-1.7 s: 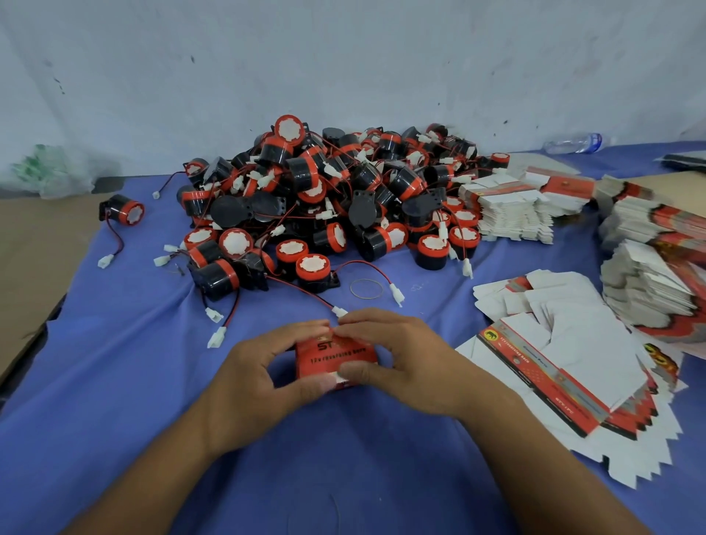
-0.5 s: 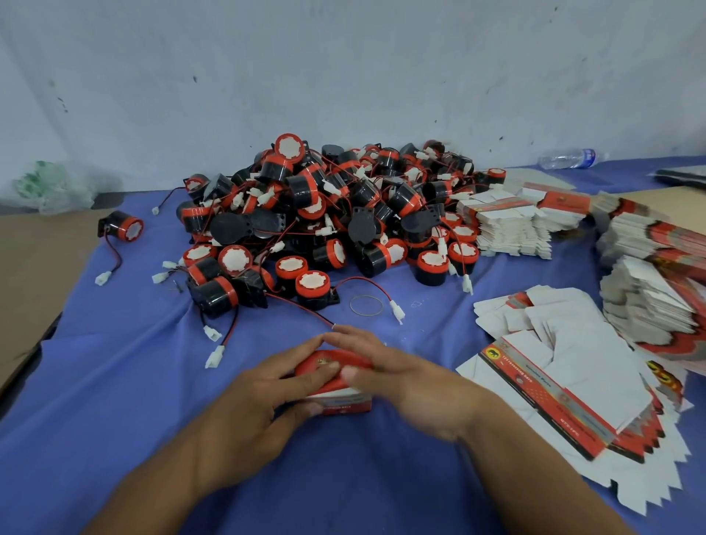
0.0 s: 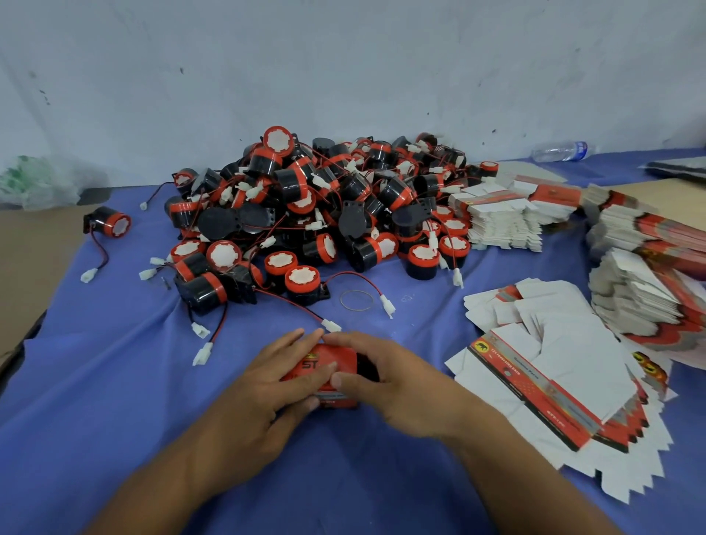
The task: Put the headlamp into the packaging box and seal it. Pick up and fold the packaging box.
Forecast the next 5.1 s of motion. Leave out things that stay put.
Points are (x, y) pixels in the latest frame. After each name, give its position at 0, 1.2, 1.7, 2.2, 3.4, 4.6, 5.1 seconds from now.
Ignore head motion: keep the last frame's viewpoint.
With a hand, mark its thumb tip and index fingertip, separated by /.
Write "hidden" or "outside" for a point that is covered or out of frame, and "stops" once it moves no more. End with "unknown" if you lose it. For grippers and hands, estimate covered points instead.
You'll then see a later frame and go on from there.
red and white folding packaging box: (541, 385) (541, 385) (523, 379) (283, 310) (299, 377) (303, 366) (293, 398)
left hand: (318, 395)/(337, 358) (300, 370)/(309, 372) (298, 370)/(309, 372) (248, 327)/(284, 319) (302, 409)/(291, 297) (243, 358)/(287, 348) (290, 360)/(290, 346)
right hand: (332, 370)/(318, 336) (516, 443)/(539, 342) (525, 375)/(544, 395) (253, 415)/(251, 383) (311, 416)/(307, 352) (319, 387)/(306, 326) (297, 377)/(291, 352)

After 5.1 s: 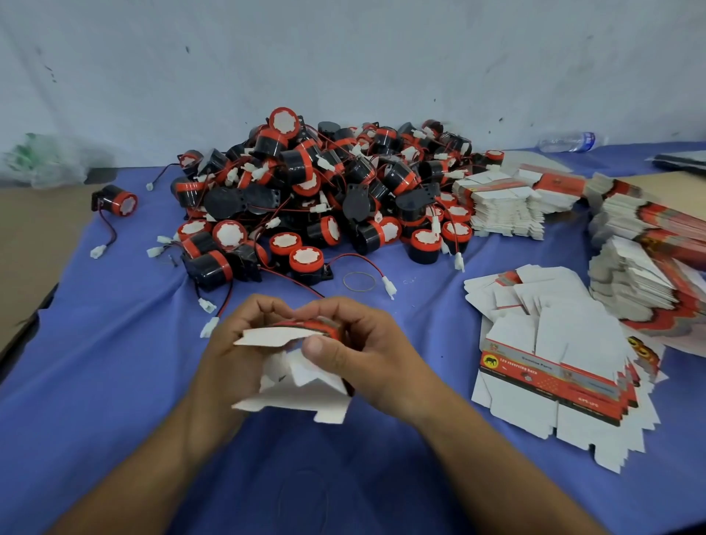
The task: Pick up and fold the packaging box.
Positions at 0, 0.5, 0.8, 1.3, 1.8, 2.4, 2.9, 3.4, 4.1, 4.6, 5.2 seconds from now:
red and white folding packaging box: (296, 366) (301, 324) (287, 324) (305, 309) (313, 313) (317, 315) (323, 321) (318, 317) (307, 320) stops
left hand: (293, 332)/(292, 319) (291, 316)/(296, 289) (281, 309)/(289, 292) (320, 348)/(277, 266) (326, 353)/(294, 288) (330, 347)/(294, 280) (329, 344)/(297, 285) (330, 344)/(295, 276) (331, 348)/(292, 289) (325, 351)/(291, 280) (321, 350)/(295, 276)
right hand: (300, 345)/(294, 322) (324, 302)/(313, 298) (294, 338)/(289, 303) (347, 278)/(306, 294) (306, 315)/(304, 284) (324, 307)/(321, 264) (328, 305)/(318, 273) (330, 302)/(328, 260) (319, 305)/(314, 266) (323, 308)/(319, 281) (328, 360)/(329, 307)

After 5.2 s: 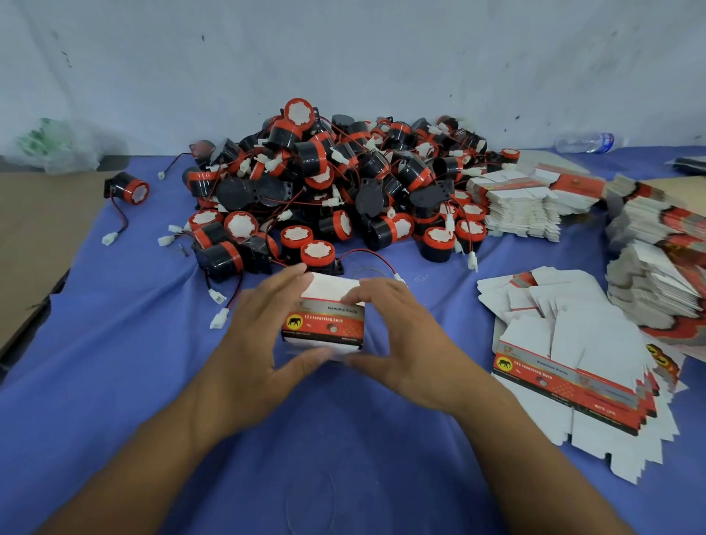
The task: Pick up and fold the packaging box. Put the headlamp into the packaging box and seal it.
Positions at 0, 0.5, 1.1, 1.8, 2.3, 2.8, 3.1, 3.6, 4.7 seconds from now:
red and white folding packaging box: (324, 318) (335, 330) (335, 316) (342, 319) (334, 326) (332, 340) (333, 340) (333, 332) (321, 330)
black and red headlamp with wire: (319, 257) (319, 257) (319, 257) (319, 257) (426, 296) (431, 271) (425, 274) (392, 261) (326, 338)
left hand: (334, 346)/(309, 270) (300, 355)/(315, 307) (291, 360)/(297, 317) (329, 354)/(319, 315) (311, 336)/(299, 340) (315, 340)/(309, 327) (328, 360)/(319, 323) (334, 372)/(323, 318) (331, 368)/(335, 319)
right hand: (339, 357)/(342, 302) (355, 365)/(357, 314) (372, 340)/(365, 313) (382, 276)/(375, 312) (503, 226)/(516, 220) (470, 289)/(493, 293) (417, 294)/(422, 272) (403, 287)/(402, 248) (313, 368)/(301, 343)

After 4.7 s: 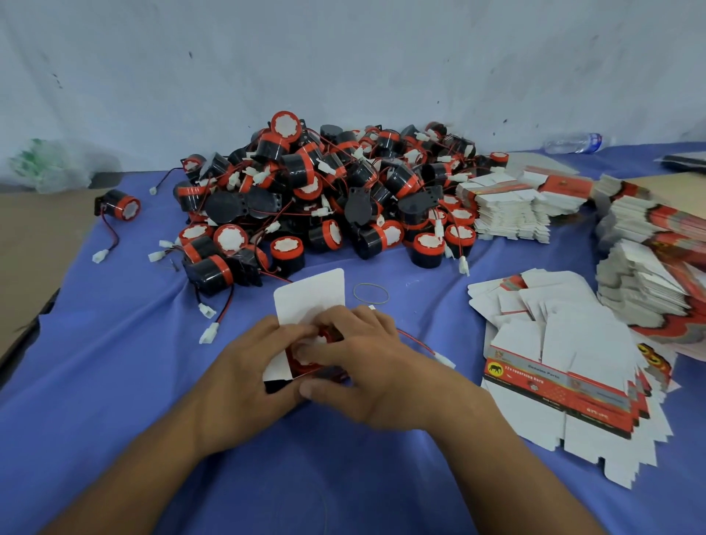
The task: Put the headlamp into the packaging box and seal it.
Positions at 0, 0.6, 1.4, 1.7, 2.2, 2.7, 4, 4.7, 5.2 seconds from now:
red and white folding packaging box: (309, 342) (312, 346) (307, 349) (313, 348) (313, 347) (315, 345) (332, 341) (309, 340) (312, 339)
black and red headlamp with wire: (313, 351) (312, 357) (309, 360) (309, 354) (312, 357) (311, 349) (325, 338) (306, 340) hidden
left hand: (319, 380)/(323, 330) (325, 377)/(333, 332) (328, 381)/(330, 343) (318, 381)/(322, 335) (324, 380)/(327, 329) (313, 378)/(320, 328) (326, 365)/(275, 302) (296, 336)/(294, 315) (310, 346)/(307, 316)
right hand: (301, 382)/(289, 355) (335, 362)/(315, 346) (317, 323)/(321, 334) (339, 323)/(329, 328) (342, 352)/(337, 344) (353, 343)/(341, 345) (364, 337)/(357, 343) (346, 297)/(367, 276) (332, 328)/(338, 300)

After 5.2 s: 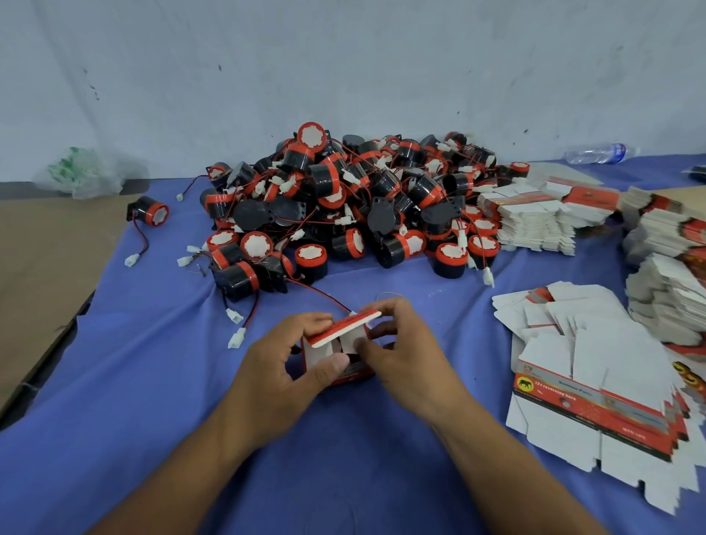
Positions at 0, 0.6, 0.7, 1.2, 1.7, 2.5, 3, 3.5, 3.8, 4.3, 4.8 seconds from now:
red and white folding packaging box: (340, 347) (340, 357) (339, 358) (343, 356) (339, 351) (337, 346) (323, 337) (332, 343) (341, 339) (341, 339) (327, 335)
left hand: (341, 355)/(336, 325) (326, 351)/(332, 328) (322, 349)/(332, 326) (321, 364)/(332, 333) (322, 356)/(334, 340) (318, 355)/(329, 336) (356, 375)/(303, 287) (360, 379)/(307, 273) (362, 378)/(332, 294) (362, 374)/(329, 300) (364, 365)/(326, 297)
right hand: (359, 337)/(365, 310) (353, 349)/(341, 325) (352, 345)/(341, 324) (354, 361)/(335, 339) (357, 354)/(350, 348) (351, 350)/(349, 346) (333, 338)/(338, 335) (346, 334)/(319, 290) (356, 318)/(343, 303) (357, 317)/(344, 295) (328, 324)/(320, 283)

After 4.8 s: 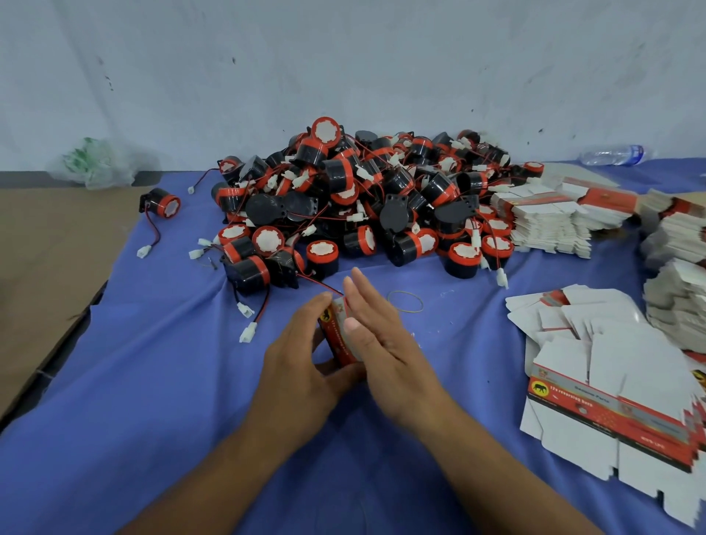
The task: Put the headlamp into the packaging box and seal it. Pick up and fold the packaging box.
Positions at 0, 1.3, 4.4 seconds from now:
red and white folding packaging box: (612, 411) (612, 411) (456, 287)
left hand: (377, 363)/(341, 293) (342, 334)/(328, 299) (361, 346)/(337, 285)
right hand: (342, 321)/(335, 279) (346, 349)/(357, 310) (519, 276)/(500, 297)

